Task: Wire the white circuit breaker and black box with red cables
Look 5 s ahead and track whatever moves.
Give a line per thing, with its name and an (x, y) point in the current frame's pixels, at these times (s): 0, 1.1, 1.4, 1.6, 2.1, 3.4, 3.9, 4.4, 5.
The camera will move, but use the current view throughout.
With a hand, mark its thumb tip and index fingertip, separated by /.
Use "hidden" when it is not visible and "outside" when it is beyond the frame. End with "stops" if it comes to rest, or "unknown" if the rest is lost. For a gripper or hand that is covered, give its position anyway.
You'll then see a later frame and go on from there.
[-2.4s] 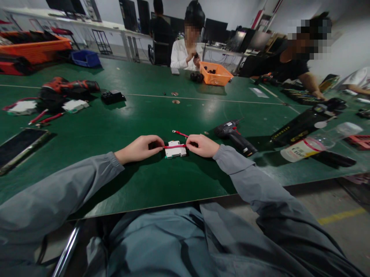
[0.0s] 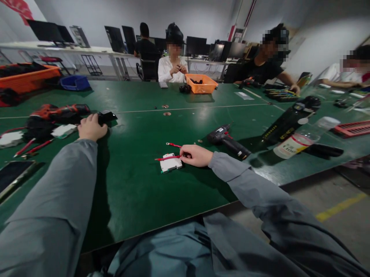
small black box: (106, 119) (148, 143) (127, 134) (129, 136) (156, 147) (159, 149) stops
short red cable: (169, 158) (172, 154) (172, 154) (172, 153) (171, 154) (172, 156) (173, 156) (175, 154) (177, 154)
left hand: (107, 124)/(98, 115) (147, 149)/(144, 145) (130, 138)/(125, 135) (133, 142)/(128, 137) (156, 156)/(155, 152) (164, 166)/(162, 151) (171, 170)/(170, 154) stops

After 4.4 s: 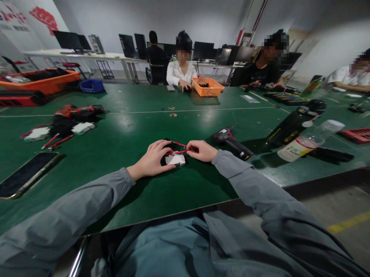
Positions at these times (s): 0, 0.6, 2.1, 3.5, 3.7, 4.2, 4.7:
right hand: (187, 153)/(188, 152) (189, 154)/(190, 154) (193, 153)/(193, 153) (193, 154)/(193, 153) (193, 154)/(193, 153) (193, 151)/(193, 154) (192, 149)/(196, 156)

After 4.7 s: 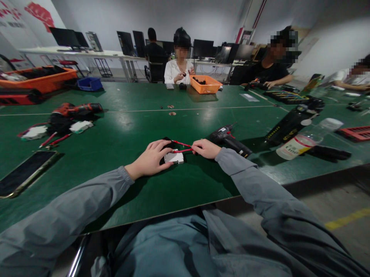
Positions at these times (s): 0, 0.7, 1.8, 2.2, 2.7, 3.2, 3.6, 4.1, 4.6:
short red cable: (184, 151) (184, 151) (184, 151) (183, 151) (186, 156) (188, 154) (187, 152) (193, 140) (195, 140)
left hand: (172, 164)/(175, 151) (172, 164)/(175, 151) (172, 163)/(175, 151) (172, 164)/(175, 151) (172, 163)/(173, 147) (172, 164)/(174, 147) (173, 164)/(173, 147) (162, 150)/(166, 141) (163, 152)/(162, 140)
right hand: (192, 148)/(195, 154) (191, 147)/(196, 154) (191, 147)/(196, 154) (191, 150)/(193, 152) (192, 156)/(193, 152) (190, 158)/(192, 157) (190, 156)/(192, 156) (195, 145)/(199, 146) (198, 143)/(202, 145)

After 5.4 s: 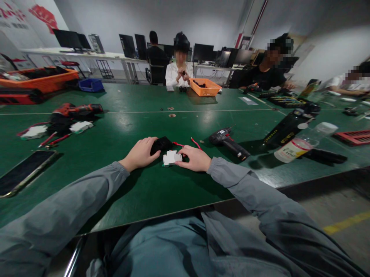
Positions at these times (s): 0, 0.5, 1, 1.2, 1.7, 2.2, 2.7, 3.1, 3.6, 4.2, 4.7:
white circuit breaker: (172, 158) (172, 162) (175, 158) (175, 158) (175, 158) (175, 158) (174, 158) (175, 154) (182, 148) stops
small black box: (161, 145) (155, 140) stops
red cable with ring terminal: (180, 145) (180, 145) (180, 145) (180, 145) (180, 144) (175, 143) (167, 148) (156, 145) (157, 146) (160, 147) (160, 148)
left hand: (160, 151)/(159, 140) (155, 145)/(152, 136) (158, 150)/(162, 139) (160, 154)/(166, 151) (159, 153)/(165, 150) (161, 151)/(162, 141) (152, 149)/(155, 148) (141, 145)/(143, 144) (142, 145)/(144, 145) (145, 148)/(147, 146) (146, 149)/(148, 147)
right hand: (176, 163)/(178, 155) (179, 169)/(178, 156) (180, 161)/(176, 148) (185, 150)/(184, 146) (191, 148)/(192, 149) (189, 143)/(188, 144) (182, 154)/(181, 150) (181, 157)/(178, 153) (184, 153)/(182, 148) stops

